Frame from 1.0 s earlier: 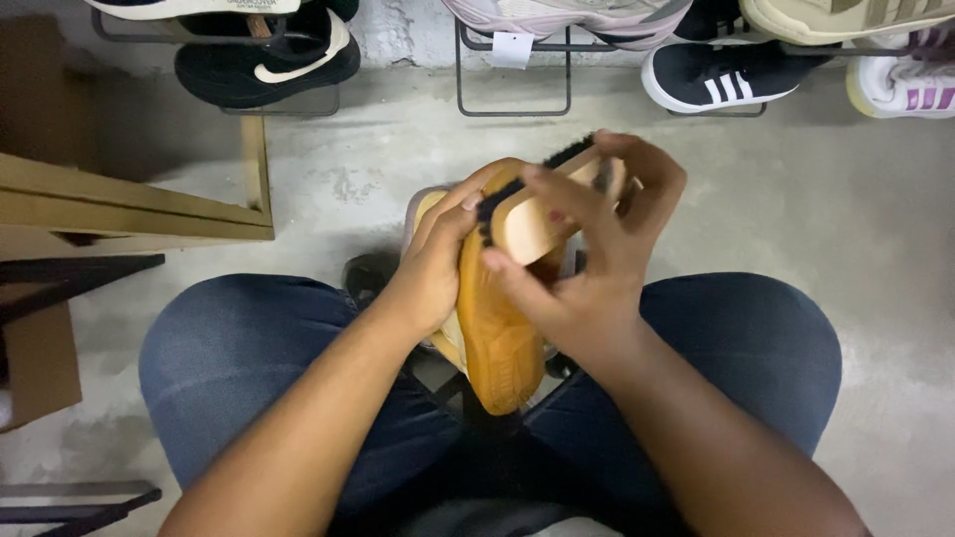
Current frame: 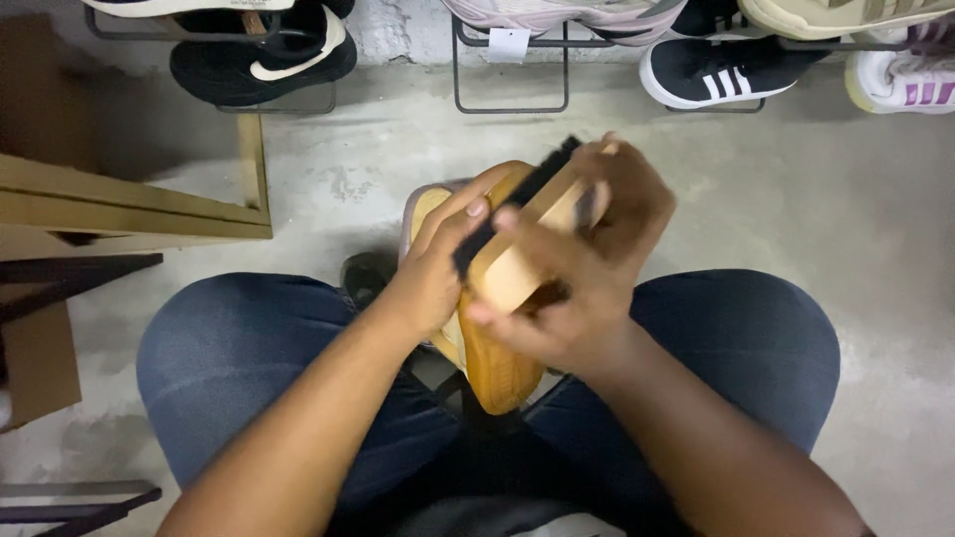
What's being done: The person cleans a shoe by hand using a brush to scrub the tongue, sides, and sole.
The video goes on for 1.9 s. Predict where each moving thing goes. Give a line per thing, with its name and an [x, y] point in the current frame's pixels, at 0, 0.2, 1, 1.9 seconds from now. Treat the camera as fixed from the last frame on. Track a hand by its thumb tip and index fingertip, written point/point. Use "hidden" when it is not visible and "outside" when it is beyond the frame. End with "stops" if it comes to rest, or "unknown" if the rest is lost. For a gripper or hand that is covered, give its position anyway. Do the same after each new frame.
wooden shoe brush with black bristles: [530, 231] [521, 224] [535, 206] [555, 204]
left hand: [478, 195]/[527, 173] [505, 220]/[533, 174] [466, 202]/[522, 171] [478, 195]/[524, 164]
right hand: [465, 287]/[511, 214] [453, 282]/[488, 207] [472, 251]/[510, 184] [494, 252]/[534, 189]

